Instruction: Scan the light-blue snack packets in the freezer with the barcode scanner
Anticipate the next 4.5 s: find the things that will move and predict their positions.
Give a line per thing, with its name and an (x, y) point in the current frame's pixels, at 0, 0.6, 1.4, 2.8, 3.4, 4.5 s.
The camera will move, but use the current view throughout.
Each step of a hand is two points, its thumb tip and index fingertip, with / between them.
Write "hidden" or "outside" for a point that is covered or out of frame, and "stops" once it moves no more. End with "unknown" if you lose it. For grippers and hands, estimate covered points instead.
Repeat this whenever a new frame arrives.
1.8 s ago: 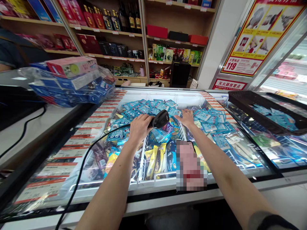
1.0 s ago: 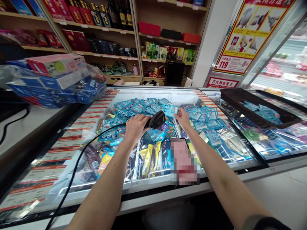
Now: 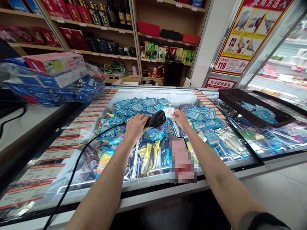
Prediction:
black corded barcode scanner: (157, 119) (155, 118) (153, 118) (152, 118) (157, 120) (167, 117)
light-blue snack packet: (168, 112) (171, 110) (188, 118) hidden hidden hidden
light-blue snack packet: hidden hidden hidden (165, 115) (171, 115) (179, 113)
left hand: (149, 125)/(151, 119) (147, 125)/(150, 117) (145, 125)/(147, 116) (145, 125)/(146, 117) (150, 126)/(151, 119) (158, 123)/(161, 116)
right hand: (172, 115)/(173, 115) (176, 114)/(176, 107) (183, 121)/(183, 117) (168, 118)/(170, 114) (173, 119)/(176, 111) (180, 116)/(183, 110)

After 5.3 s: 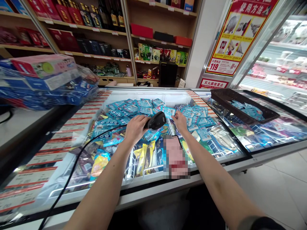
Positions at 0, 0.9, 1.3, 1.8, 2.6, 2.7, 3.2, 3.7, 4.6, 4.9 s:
black corded barcode scanner: (157, 121) (155, 121) (152, 120) (150, 119) (140, 116) (139, 115) (140, 117) (146, 120) (151, 120) (153, 122)
light-blue snack packet: (170, 113) (172, 112) (182, 111) (185, 115) hidden hidden hidden hidden hidden hidden
light-blue snack packet: hidden hidden hidden hidden (158, 110) (158, 110) (155, 113) (159, 115) (168, 113) (168, 113)
left hand: (148, 128)/(151, 119) (147, 127)/(149, 119) (144, 126)/(147, 118) (142, 126)/(144, 118) (132, 123)/(134, 116) (131, 122)/(132, 116) (132, 123)/(134, 117) (138, 126)/(140, 118) (142, 127)/(145, 120) (144, 128)/(147, 120)
right hand: (173, 116)/(174, 116) (176, 115)/(176, 108) (186, 113)/(185, 110) (180, 116)/(181, 113) (168, 114)/(167, 114) (163, 115)/(162, 114) (157, 117)/(158, 117) (158, 118)/(162, 114) (173, 117)/(176, 110) (173, 117)/(176, 110)

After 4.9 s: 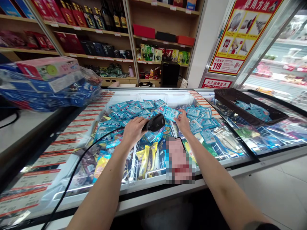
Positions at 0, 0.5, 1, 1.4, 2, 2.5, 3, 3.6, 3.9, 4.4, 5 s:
black corded barcode scanner: (156, 123) (157, 123) (158, 123) (158, 123) (157, 124) (157, 124) (153, 122) (145, 118) (145, 119) (148, 120) (153, 122)
light-blue snack packet: (171, 114) (171, 114) (171, 114) (172, 114) (188, 115) (188, 116) hidden hidden hidden hidden hidden
light-blue snack packet: hidden hidden hidden hidden hidden hidden hidden (158, 111) (158, 111) (163, 114) (172, 113)
left hand: (147, 129)/(149, 122) (148, 129)/(150, 121) (148, 130)/(151, 122) (149, 130)/(151, 122) (148, 130)/(150, 122) (148, 130)/(151, 123) (144, 128)/(147, 120) (138, 127)/(140, 118) (138, 127)/(140, 118) (140, 128)/(142, 120) (145, 128)/(147, 121)
right hand: (176, 118)/(178, 111) (176, 118)/(178, 111) (176, 118)/(178, 111) (177, 118)/(180, 110) (191, 117)/(193, 112) (182, 117)/(185, 116) (171, 112)/(172, 109) (162, 112)/(159, 106) (161, 113)/(161, 112) (164, 117)/(167, 109) (177, 116)/(177, 106)

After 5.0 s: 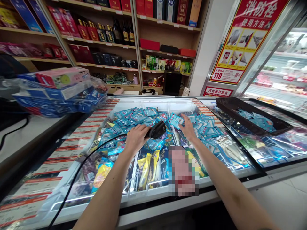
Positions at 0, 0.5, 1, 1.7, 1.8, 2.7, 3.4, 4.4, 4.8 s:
black corded barcode scanner: (157, 130) (161, 131) (162, 130) (162, 131) (162, 131) (154, 127) (138, 126) (137, 126) (141, 128)
light-blue snack packet: (176, 121) (175, 122) (176, 121) (174, 121) (174, 121) (188, 120) hidden hidden hidden
left hand: (149, 136)/(151, 129) (152, 137)/(155, 130) (153, 138)/(156, 129) (153, 137)/(156, 129) (153, 137)/(156, 129) (146, 133)/(148, 126) (128, 134)/(130, 126) (129, 135)/(130, 126) (132, 136)/(134, 128)
right hand: (180, 124)/(181, 114) (180, 124)/(179, 118) (181, 123)/(182, 118) (180, 124)/(180, 118) (180, 124)/(181, 117) (186, 125)/(183, 126) (165, 129)/(164, 128) (158, 126)/(161, 125) (172, 123)/(174, 121)

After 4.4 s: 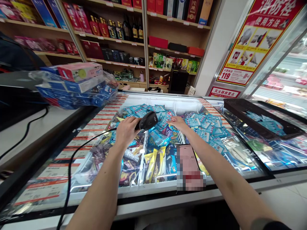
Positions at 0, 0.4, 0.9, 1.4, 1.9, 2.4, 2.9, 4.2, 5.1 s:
black corded barcode scanner: (148, 121) (152, 123) (160, 127) (161, 129) (161, 128) (161, 128) (155, 124) (148, 121) (157, 126)
light-blue snack packet: (166, 118) (175, 120) (180, 120) (180, 120) (180, 120) (184, 121) (187, 124) hidden hidden
light-blue snack packet: hidden hidden hidden hidden hidden hidden hidden (160, 121) (179, 121)
left hand: (140, 128)/(142, 121) (143, 130)/(145, 122) (152, 133)/(155, 126) (153, 134)/(156, 127) (154, 134)/(156, 127) (153, 133)/(155, 126) (147, 130)/(149, 123) (140, 129)/(141, 121) (149, 132)/(152, 124)
right hand: (167, 122)/(170, 121) (181, 120)/(182, 118) (186, 121)/(187, 119) (187, 121)/(187, 119) (187, 121)/(187, 119) (191, 121)/(192, 117) (184, 124)/(184, 122) (161, 122)/(166, 126) (187, 123)/(188, 120)

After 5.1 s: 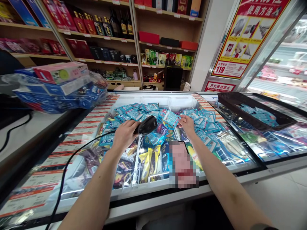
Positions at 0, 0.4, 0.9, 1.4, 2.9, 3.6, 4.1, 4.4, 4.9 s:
black corded barcode scanner: (148, 125) (157, 128) (160, 125) (159, 128) (154, 124) (152, 124) (144, 122) (142, 122) (137, 120)
light-blue snack packet: (171, 119) (173, 119) (177, 118) (176, 117) (180, 120) (181, 121) (180, 119) hidden hidden
left hand: (139, 132)/(142, 124) (149, 134)/(151, 126) (152, 132)/(154, 124) (151, 134)/(154, 127) (147, 131)/(148, 123) (144, 130)/(145, 123) (136, 130)/(138, 122) (134, 129)/(135, 122) (131, 128)/(131, 121)
right hand: (179, 120)/(180, 117) (183, 118)/(181, 115) (185, 117)/(185, 116) (183, 118)/(185, 115) (187, 121)/(187, 118) (179, 125)/(178, 120) (180, 123)/(181, 119) (175, 121)/(174, 118) (155, 131)/(151, 126)

